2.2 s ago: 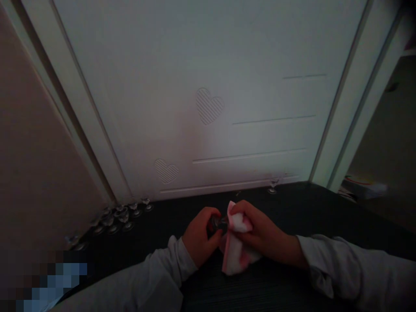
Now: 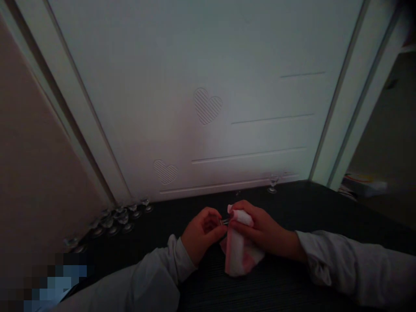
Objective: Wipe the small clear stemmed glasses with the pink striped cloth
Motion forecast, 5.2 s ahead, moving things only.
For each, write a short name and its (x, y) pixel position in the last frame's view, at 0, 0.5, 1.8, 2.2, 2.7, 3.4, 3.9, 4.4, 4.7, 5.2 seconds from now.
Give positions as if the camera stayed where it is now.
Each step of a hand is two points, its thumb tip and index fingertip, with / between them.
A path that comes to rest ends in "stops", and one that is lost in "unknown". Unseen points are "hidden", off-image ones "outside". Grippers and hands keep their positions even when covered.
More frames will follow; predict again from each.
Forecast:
pink and white striped cloth: (240, 246) (241, 243) (242, 254) (243, 252) (243, 252) (247, 255) (240, 245) (240, 244) (240, 244) (244, 248)
left hand: (228, 229)/(222, 221) (229, 233)/(223, 222) (218, 216)/(221, 220) (220, 222)/(220, 224) (221, 222)/(219, 221) (219, 227)/(219, 226) (210, 208)/(216, 223) (215, 213)/(219, 219) (215, 217)/(219, 215) (214, 219)/(220, 212)
right hand: (232, 225)/(229, 215) (235, 217)/(231, 217) (236, 227)/(225, 219) (232, 232)/(230, 228) (233, 230)/(231, 227) (231, 231)/(233, 228) (238, 228)/(230, 224) stops

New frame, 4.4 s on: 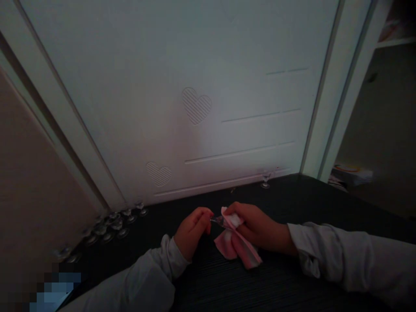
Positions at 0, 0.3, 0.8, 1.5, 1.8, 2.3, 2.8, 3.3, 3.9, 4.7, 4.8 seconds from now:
left hand: (209, 212)/(214, 218) (210, 216)/(214, 214) (209, 218)/(214, 211) (206, 209)/(210, 214) (208, 211)/(210, 210) (209, 217)/(209, 209) (206, 207)/(213, 217) (207, 209)/(212, 220) (213, 218)/(215, 211) (210, 210)/(214, 220) (211, 210)/(214, 218)

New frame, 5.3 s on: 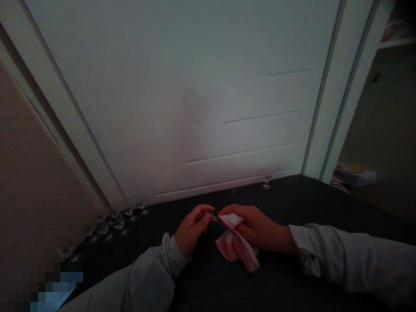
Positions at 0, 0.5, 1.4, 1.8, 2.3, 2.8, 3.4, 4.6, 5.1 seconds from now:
small clear stemmed glass: (215, 218) (213, 218) (214, 222) (214, 220) (214, 219) (212, 220) (214, 219) (218, 215) (219, 208)
pink and white striped cloth: (237, 243) (237, 244) (237, 247) (236, 244) (236, 243) (236, 244) (236, 243) (237, 234) (238, 221)
left hand: (213, 215)/(215, 211) (210, 222)/(214, 212) (209, 209)/(213, 223) (211, 210)/(213, 217) (208, 220)/(212, 215) (206, 204)/(211, 214) (212, 212)/(213, 213) (211, 212)/(211, 215) (215, 217)/(209, 215)
right hand: (236, 224)/(219, 219) (234, 225)/(219, 220) (236, 229)/(217, 222) (236, 228)/(217, 220) (235, 225)/(217, 219) (235, 226)/(217, 218) (236, 226)/(217, 219) (231, 215)/(222, 214) (233, 198)/(230, 204)

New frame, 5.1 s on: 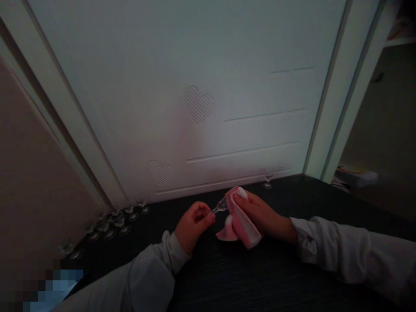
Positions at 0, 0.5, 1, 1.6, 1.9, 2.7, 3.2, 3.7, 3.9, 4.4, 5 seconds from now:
small clear stemmed glass: (220, 206) (218, 203) (218, 212) (218, 212) (218, 214) (219, 213) (220, 219) (221, 219) (221, 221) (220, 224) (220, 225)
pink and white striped cloth: (239, 219) (238, 222) (237, 233) (235, 232) (236, 232) (232, 231) (233, 242) (236, 238) (237, 236) (234, 223) (234, 224)
left hand: (216, 215)/(210, 213) (215, 214)/(209, 211) (220, 229)/(219, 213) (218, 228)/(219, 213) (218, 227)/(220, 216) (218, 220)/(220, 224) (222, 228)/(224, 230) (223, 229)/(225, 231) (222, 229)/(224, 231) (221, 225)/(223, 228) (219, 224)/(220, 227)
right hand: (233, 196)/(230, 202) (232, 199)/(228, 203) (228, 215)/(228, 214) (228, 216)/(228, 216) (228, 218)/(228, 214) (228, 219)/(220, 197) (227, 226)/(223, 224) (231, 218)/(223, 222) (232, 216)/(223, 221) (231, 204)/(223, 209) (233, 215)/(223, 211)

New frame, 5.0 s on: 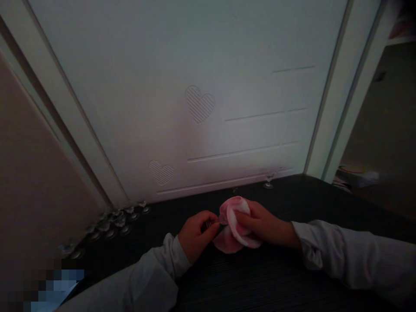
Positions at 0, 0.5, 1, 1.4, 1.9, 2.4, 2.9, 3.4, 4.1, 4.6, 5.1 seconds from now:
small clear stemmed glass: (220, 226) (220, 226) (215, 208) (223, 219) (223, 217) (220, 225) (222, 237) (221, 239) (228, 239) (225, 235) (213, 219)
pink and white striped cloth: (235, 224) (237, 228) (235, 228) (233, 243) (233, 243) (231, 244) (232, 244) (233, 241) (235, 232) (235, 230) (228, 229)
left hand: (220, 225)/(221, 227) (220, 225)/(221, 229) (214, 214)/(217, 221) (223, 228)/(226, 227) (215, 218)/(220, 224) (220, 227)/(221, 237) (218, 231)/(222, 236) (229, 246)/(222, 234) (220, 240)/(232, 235) (225, 242)/(233, 231) (216, 225)/(214, 212)
right hand: (233, 216)/(223, 212) (231, 217)/(226, 216) (229, 213)/(224, 212) (225, 232)/(223, 224) (228, 229)/(222, 217) (229, 235)/(224, 226) (233, 237)/(231, 232) (231, 240)/(226, 227) (232, 223)/(227, 220) (233, 225)/(222, 213) (233, 222)/(225, 213)

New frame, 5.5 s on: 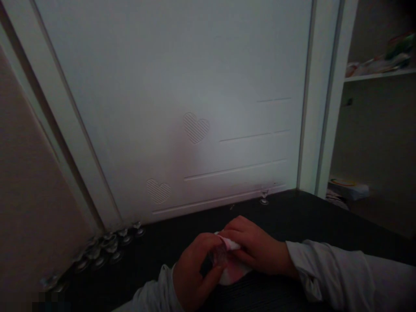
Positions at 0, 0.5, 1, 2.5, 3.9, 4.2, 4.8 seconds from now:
small clear stemmed glass: (220, 255) (215, 242) (212, 246) (212, 237) stops
pink and white striped cloth: (231, 260) (230, 262) (225, 269) (233, 235) (222, 228) stops
left hand: (220, 264)/(225, 246) (219, 249)/(215, 240) (210, 229)/(206, 243) (219, 243)/(220, 239) (215, 241)/(215, 232) (218, 241)/(214, 231) (218, 243)/(212, 233)
right hand: (230, 250)/(216, 242) (230, 250)/(226, 246) (226, 269)/(228, 254) (231, 222)/(223, 219) (233, 242)/(227, 219) (233, 244)/(223, 223) (235, 243)/(224, 231)

